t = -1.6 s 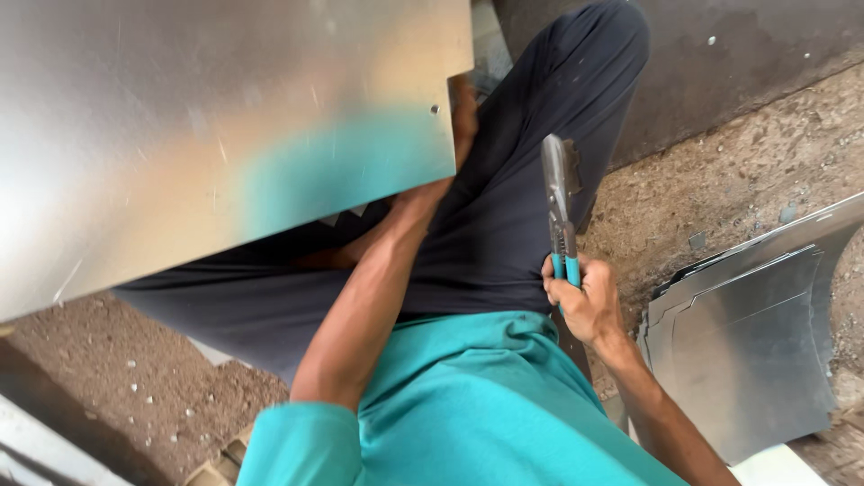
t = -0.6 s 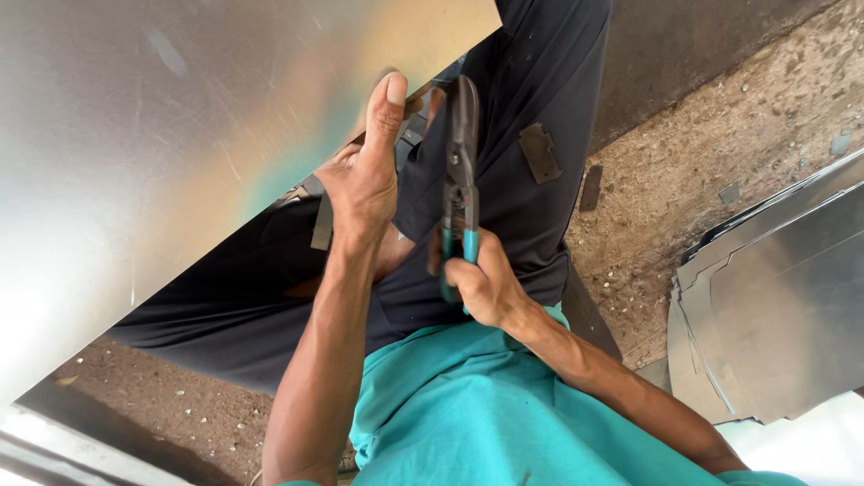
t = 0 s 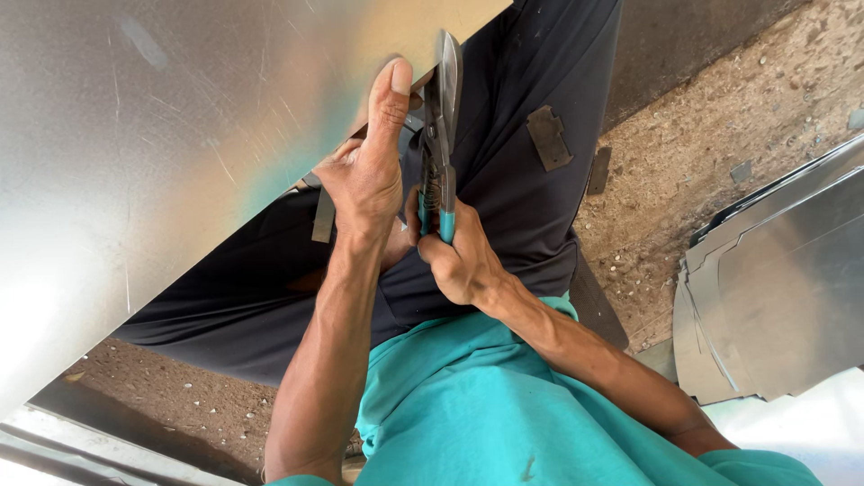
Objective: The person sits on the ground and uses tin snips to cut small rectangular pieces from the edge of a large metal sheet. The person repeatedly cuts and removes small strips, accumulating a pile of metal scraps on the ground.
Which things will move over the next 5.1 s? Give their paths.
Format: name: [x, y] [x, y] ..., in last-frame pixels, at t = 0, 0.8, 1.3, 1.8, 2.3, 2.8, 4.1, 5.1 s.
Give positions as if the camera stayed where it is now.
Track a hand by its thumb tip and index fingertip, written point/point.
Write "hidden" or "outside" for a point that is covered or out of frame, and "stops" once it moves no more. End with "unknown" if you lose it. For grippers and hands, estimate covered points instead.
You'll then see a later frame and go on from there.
tin snips with teal handles: [440, 155] [465, 195] [419, 195] [407, 186] [496, 184] [479, 210] [453, 213] [439, 191]
large metal sheet with notched edges: [189, 135] [205, 271] [253, 249] [229, 263] [169, 284] [226, 220] [226, 246] [209, 215]
left hand: [403, 91]/[393, 67] [282, 299]/[249, 278] [316, 283]/[261, 251] [310, 300]/[278, 276] [276, 280]/[269, 259] [390, 170]/[388, 153] [337, 205]/[338, 186] [367, 151]/[362, 127]
right hand: [432, 244]/[423, 232] [541, 239]/[497, 218] [487, 225]/[464, 203] [473, 199]/[474, 189] [540, 248]/[526, 244] [497, 295]/[479, 276] [507, 278]/[488, 255] [438, 271]/[432, 256]

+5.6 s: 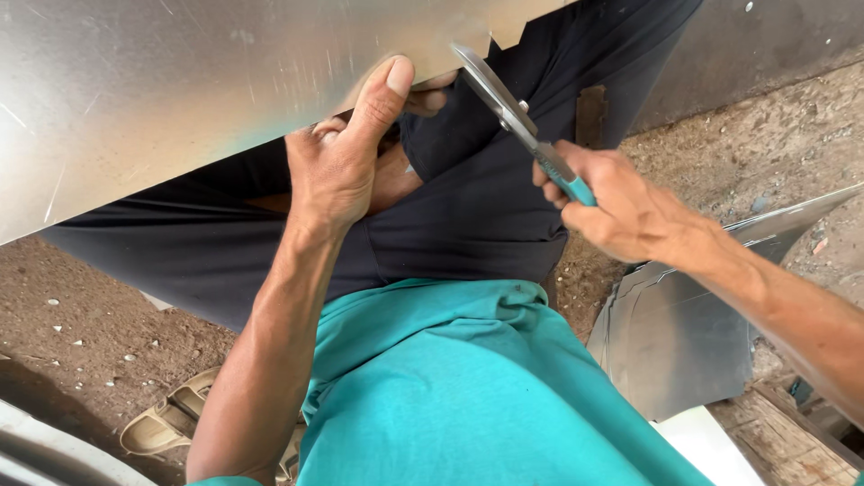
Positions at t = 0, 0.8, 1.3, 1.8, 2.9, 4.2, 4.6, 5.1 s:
tin snips with teal handles: [529, 135] [486, 122] [547, 147] [439, 134] [415, 130] [318, 192] [270, 191] [300, 149]
large metal sheet with notched edges: [216, 88] [194, 69] [165, 81] [122, 155] [99, 124] [15, 255] [31, 290] [33, 284]
left hand: [401, 79]/[417, 57] [424, 56]/[423, 23] [83, 179]/[126, 149] [239, 126]/[258, 103] [341, 57]/[333, 25] [94, 254]/[124, 225] [102, 269]/[116, 234] [123, 241]/[138, 206]
right hand: [572, 211]/[548, 190] [470, 203]/[469, 192] [535, 223]/[522, 212] [491, 216]/[463, 185] [400, 228]/[397, 211] [404, 243]/[357, 210] [357, 224]/[344, 204] [394, 181]/[385, 177]

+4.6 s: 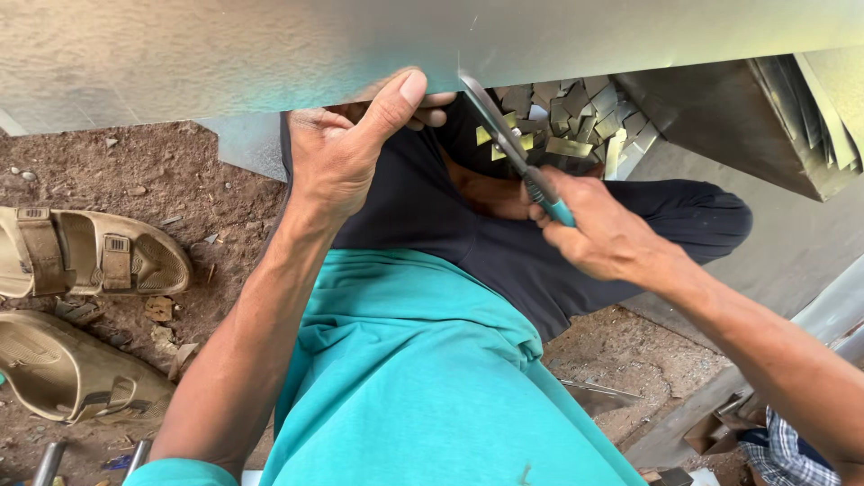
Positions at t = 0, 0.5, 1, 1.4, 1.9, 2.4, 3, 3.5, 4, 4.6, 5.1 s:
tin snips with teal handles: [517, 155] [553, 150] [563, 178] [600, 176] [553, 303] [553, 303] [553, 303] [553, 303] [553, 303] [553, 303] [508, 282]
large metal sheet with notched edges: [351, 47] [321, 36] [443, 49] [427, 17] [427, 18] outside [588, 44] [591, 61] [622, 51] [586, 64] [642, 90]
small rectangular metal template: [650, 273] [650, 273] [650, 273] [650, 273] [650, 273] [673, 252] [712, 215] hidden hidden hidden [619, 272]
left hand: [409, 92]/[420, 77] [433, 90]/[440, 75] [568, 128]/[567, 110] [578, 66]/[574, 69] [614, 169]/[607, 113] [252, 55]/[232, 59] [633, 171]/[597, 185] [644, 174]/[617, 192] [640, 179]/[619, 190] [622, 175]/[601, 196] [640, 150]/[625, 135]
right hand: [550, 225]/[536, 204] [585, 219]/[569, 211] [519, 256]/[512, 239] [612, 248]/[624, 237] [575, 263]/[585, 254] [664, 237]/[673, 233] [733, 226]/[739, 239] [719, 239]/[710, 232] [754, 286]/[742, 266] [677, 248]/[677, 237] [521, 357]/[545, 343]

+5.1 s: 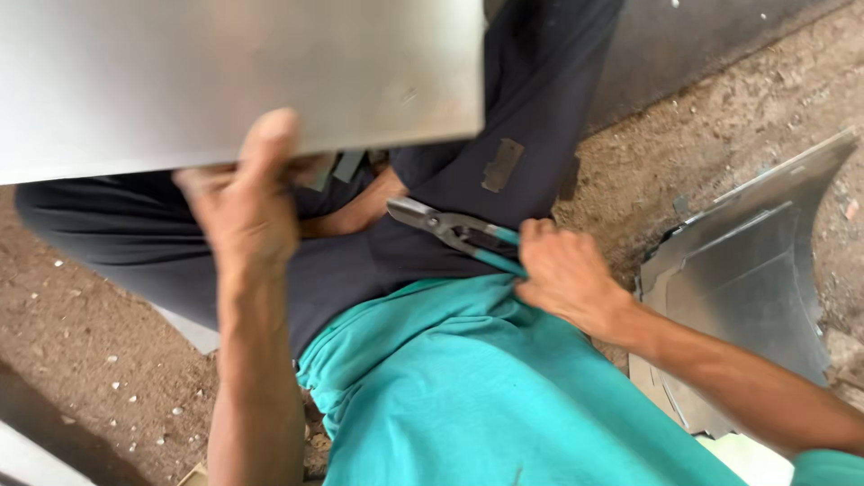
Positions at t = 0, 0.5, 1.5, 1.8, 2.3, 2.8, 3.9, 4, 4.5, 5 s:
tin snips with teal handles: [462, 234] [533, 197] [512, 192] [490, 216] [336, 184] [330, 179] [286, 174] [304, 170] [411, 122] [248, 146]
large metal sheet with notched edges: [243, 78] [295, 57] [320, 64] [257, 89] [169, 129] [158, 136] [139, 129] [139, 129] [149, 118] outside
left hand: [285, 122]/[284, 114] [466, 61]/[470, 61] [486, 62]/[485, 62] [198, 173]/[195, 173] [192, 219]/[201, 209] [188, 222]/[198, 212] [192, 237]/[182, 240] [177, 241]/[141, 243] [212, 165]/[242, 195] [77, 276]/[77, 248]
right hand: [531, 281]/[544, 246] [548, 266]/[530, 242] [520, 260]/[500, 249] [523, 244]/[508, 243] [404, 231]/[375, 216] [396, 227]/[374, 216] [352, 212]/[352, 206] [376, 213]/[374, 207] [466, 152]/[451, 149] [324, 153]/[299, 154]

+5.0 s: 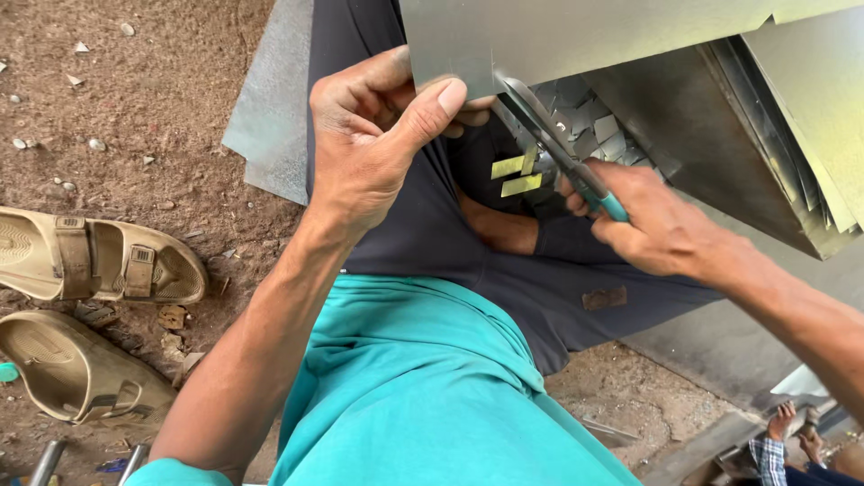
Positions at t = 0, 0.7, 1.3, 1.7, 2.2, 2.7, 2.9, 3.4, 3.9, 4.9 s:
tin snips with teal handles: [563, 153] [535, 171] [548, 301] [543, 290] [564, 284] [538, 243] [546, 234] [504, 317] [511, 303] [525, 329]
large metal sheet with notched edges: [567, 34] [467, 50] [555, 140] [528, 131] [500, 99] [484, 96] [487, 84] [494, 3] outside [801, 110]
left hand: [454, 97]/[465, 73] [448, 34]/[440, 57] [653, 272]/[641, 270] [645, 269]/[639, 261] [616, 240]/[607, 229] [541, 207]/[537, 189] [542, 203]/[535, 190] [578, 170]/[562, 158] [550, 11]/[551, 5] outside
right hand: [600, 227]/[567, 193] [585, 260]/[564, 240] [524, 358]/[529, 305] [519, 338]/[516, 313] [557, 325]/[552, 313] [560, 311]/[551, 293] [567, 296]/[562, 286] [533, 375]/[537, 355] [542, 321]/[537, 306] [697, 328]/[693, 325]

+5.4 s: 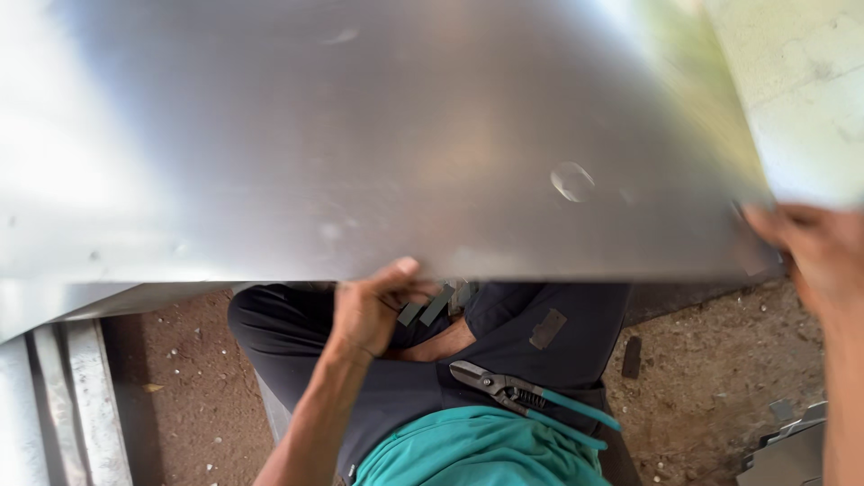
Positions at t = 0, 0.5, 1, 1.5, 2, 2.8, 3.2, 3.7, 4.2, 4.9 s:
large metal sheet with notched edges: [405, 142] [367, 131] [329, 121] [329, 121] [329, 121] [329, 121] [329, 121] hidden hidden hidden
large shiny metal sheet: [803, 101] [803, 101] [803, 101] [788, 189] outside outside [818, 130] [426, 158] [380, 181] [400, 212]
small rectangular metal template: [547, 328] [547, 328] [547, 328] [547, 328] [547, 328] [547, 328] [547, 328] [547, 328] [547, 328] [607, 241]
left hand: [407, 262]/[416, 265] [314, 173]/[303, 159] [244, 179]/[202, 157] [534, 287]/[541, 269] [667, 66]/[650, 111] outside outside [323, 289]/[307, 291] [329, 275]/[335, 296] [475, 236]/[527, 205]

